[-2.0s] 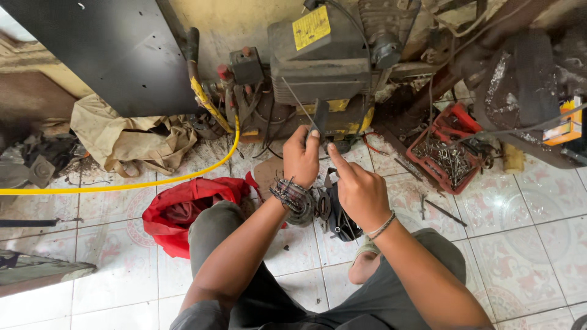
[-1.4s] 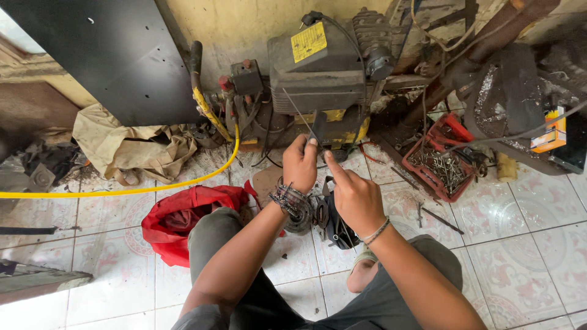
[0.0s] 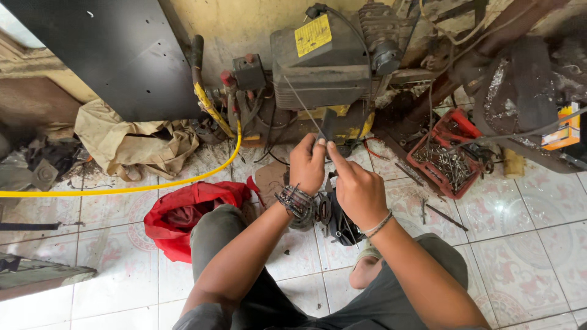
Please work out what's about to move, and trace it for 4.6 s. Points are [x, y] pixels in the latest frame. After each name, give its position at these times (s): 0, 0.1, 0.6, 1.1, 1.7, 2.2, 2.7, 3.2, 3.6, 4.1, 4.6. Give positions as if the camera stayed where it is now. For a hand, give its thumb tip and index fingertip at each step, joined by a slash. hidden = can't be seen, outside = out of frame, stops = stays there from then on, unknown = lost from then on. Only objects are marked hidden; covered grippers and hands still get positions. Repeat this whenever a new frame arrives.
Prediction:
left hand: [320, 140]/[326, 150] [318, 138]/[320, 149] [318, 140]/[326, 148] [312, 135]/[321, 145] [312, 135]/[318, 147] [319, 139]/[324, 146] [317, 138]/[321, 150] [312, 136]/[317, 148] [314, 137]/[320, 147] [309, 134]/[318, 144] [318, 138]/[323, 145]

